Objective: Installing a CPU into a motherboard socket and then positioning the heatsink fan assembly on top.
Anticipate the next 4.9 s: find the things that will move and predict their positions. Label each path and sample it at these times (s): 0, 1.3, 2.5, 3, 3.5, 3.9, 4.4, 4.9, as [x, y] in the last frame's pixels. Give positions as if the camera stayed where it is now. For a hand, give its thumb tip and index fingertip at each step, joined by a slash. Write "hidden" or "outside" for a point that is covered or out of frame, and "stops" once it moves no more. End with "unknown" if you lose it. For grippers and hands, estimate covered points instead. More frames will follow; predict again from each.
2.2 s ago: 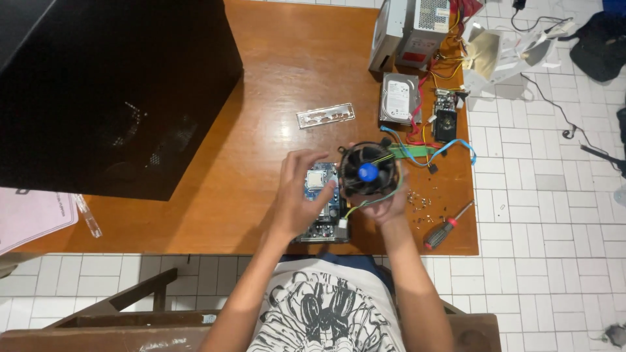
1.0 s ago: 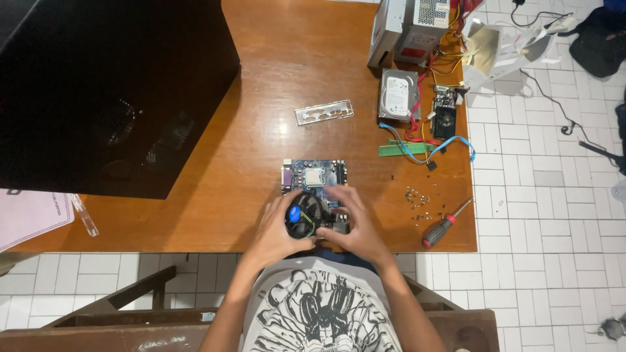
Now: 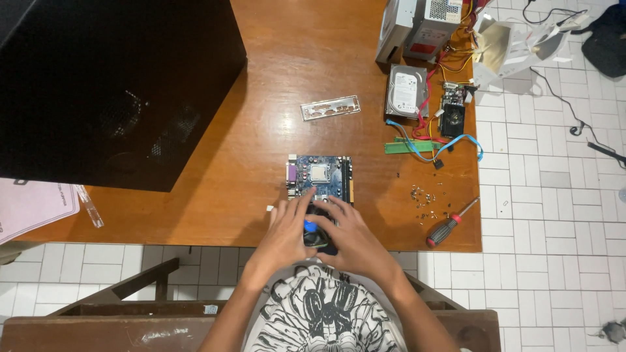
black CPU heatsink fan with blue hub: [313, 226] [314, 223] [329, 201] [329, 199] [330, 202] [326, 202] [317, 166] [317, 171]
left hand: [313, 253]/[314, 188] [281, 210]/[293, 189] [317, 224]/[307, 215] [308, 218]/[300, 209] [310, 220]/[300, 208] [320, 201]/[307, 186] [307, 169]/[304, 155] [300, 180]/[299, 166]
right hand: [318, 260]/[304, 219] [316, 245]/[295, 213] [322, 230]/[322, 172] [319, 228]/[324, 169] [323, 230]/[323, 172] [330, 229]/[323, 172] [320, 189]/[311, 145] [320, 193]/[312, 151]

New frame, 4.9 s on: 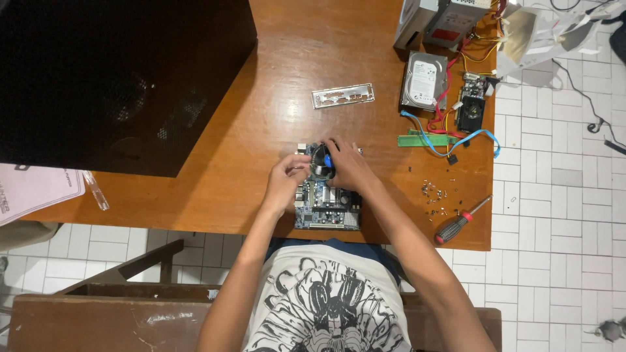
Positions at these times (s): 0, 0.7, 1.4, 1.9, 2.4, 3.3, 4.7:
black CPU heatsink fan with blue hub: [327, 162] [328, 163] [329, 162] [337, 163] [335, 172] [333, 178] [328, 179]
blue motherboard: [328, 187] [328, 187] [327, 187] [329, 189] [331, 197] [329, 201] [327, 204]
left hand: [309, 172]/[309, 158] [309, 173]/[297, 157] [308, 173]/[297, 158] [314, 172]/[306, 162] [313, 163]/[303, 166] [315, 158]/[310, 164] [308, 161]/[306, 167]
right hand: [329, 185]/[322, 142] [331, 185]/[326, 143] [331, 184]/[326, 142] [337, 187]/[333, 143] [337, 198]/[330, 152] [333, 204]/[324, 159] [314, 199]/[316, 192]

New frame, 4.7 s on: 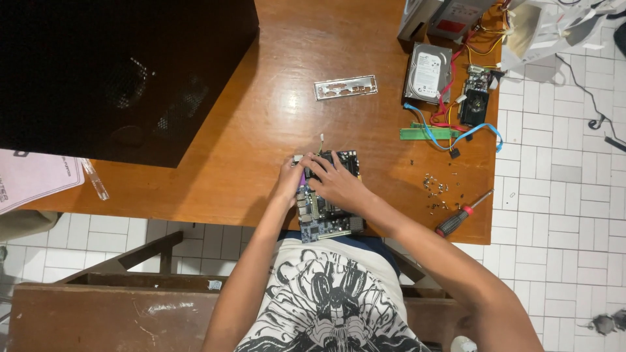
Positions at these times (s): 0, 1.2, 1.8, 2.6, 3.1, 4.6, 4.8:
black CPU heatsink fan with blue hub: [330, 171] [333, 174] [320, 173] [310, 193] [309, 200] [326, 197] [326, 193]
left hand: [310, 153]/[308, 159] [314, 159]/[307, 159] [302, 153]/[297, 153] [295, 170]/[293, 168] [287, 184]/[286, 177] [316, 179]/[314, 165] [317, 177]/[316, 163]
right hand: [316, 191]/[317, 184] [311, 200]/[356, 152] [343, 194]/[368, 158] [332, 214]/[341, 192] [333, 215]/[345, 200] [342, 217]/[352, 194] [343, 211]/[352, 188]

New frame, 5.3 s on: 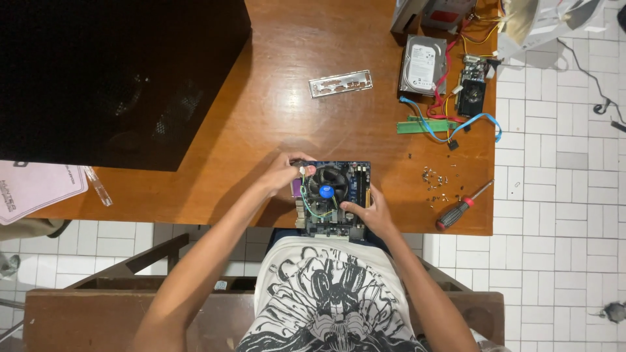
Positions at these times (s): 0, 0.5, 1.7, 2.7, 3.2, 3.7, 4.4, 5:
black CPU heatsink fan with blue hub: [327, 187] [329, 174] stops
left hand: [318, 171]/[316, 162] [316, 156]/[314, 155] [359, 185]/[354, 162] [353, 190]/[354, 179] [351, 202]/[362, 186] [352, 203]/[363, 187] [353, 203]/[364, 194] [353, 203]/[362, 196]
right hand: [343, 205]/[351, 188] [355, 172]/[360, 174] [363, 160]/[357, 152] [353, 165]/[350, 159] [350, 164]/[348, 157] [350, 161]/[345, 150] [351, 163]/[347, 160] [350, 163]/[348, 160]

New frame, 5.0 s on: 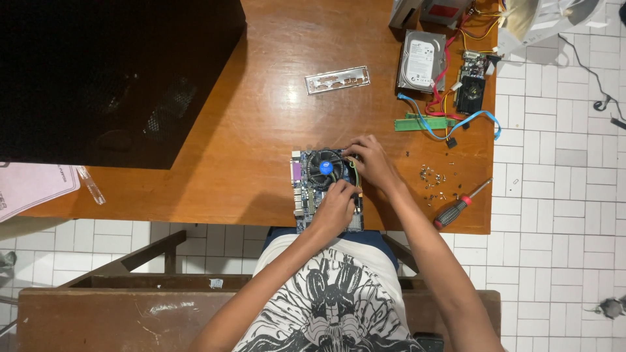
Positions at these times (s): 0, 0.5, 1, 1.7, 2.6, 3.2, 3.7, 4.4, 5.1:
left hand: [350, 201]/[360, 193] [352, 201]/[359, 195] [351, 200]/[358, 195] [351, 199]/[357, 197] [367, 217]/[380, 215] unknown
right hand: [347, 160]/[345, 156] [348, 161]/[347, 155] [347, 160]/[349, 156] [346, 160]/[347, 155] [342, 156]/[347, 155] [363, 144]/[365, 142] [369, 152]/[369, 152] stops

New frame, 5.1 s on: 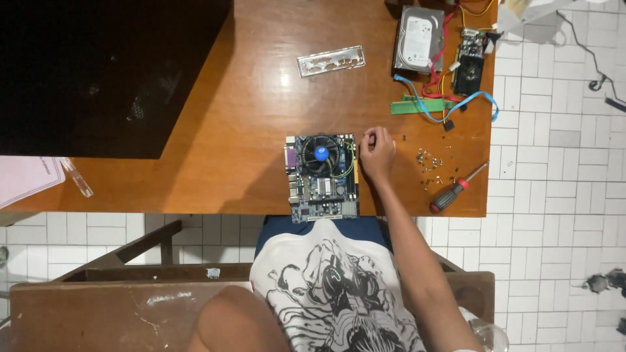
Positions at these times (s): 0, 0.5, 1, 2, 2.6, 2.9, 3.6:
black CPU heatsink fan with blue hub: [321, 154] [321, 154] [321, 154] [321, 154] [326, 120] [329, 107] [328, 104]
blue motherboard: [322, 177] [322, 177] [322, 177] [322, 177] [326, 146] [328, 134] [330, 132]
right hand: [365, 137]/[367, 137] [370, 158]/[368, 160] [344, 246]/[364, 252] [363, 190]/[361, 189] [357, 157]/[364, 150] [363, 140]/[365, 138] [378, 158]/[375, 159]

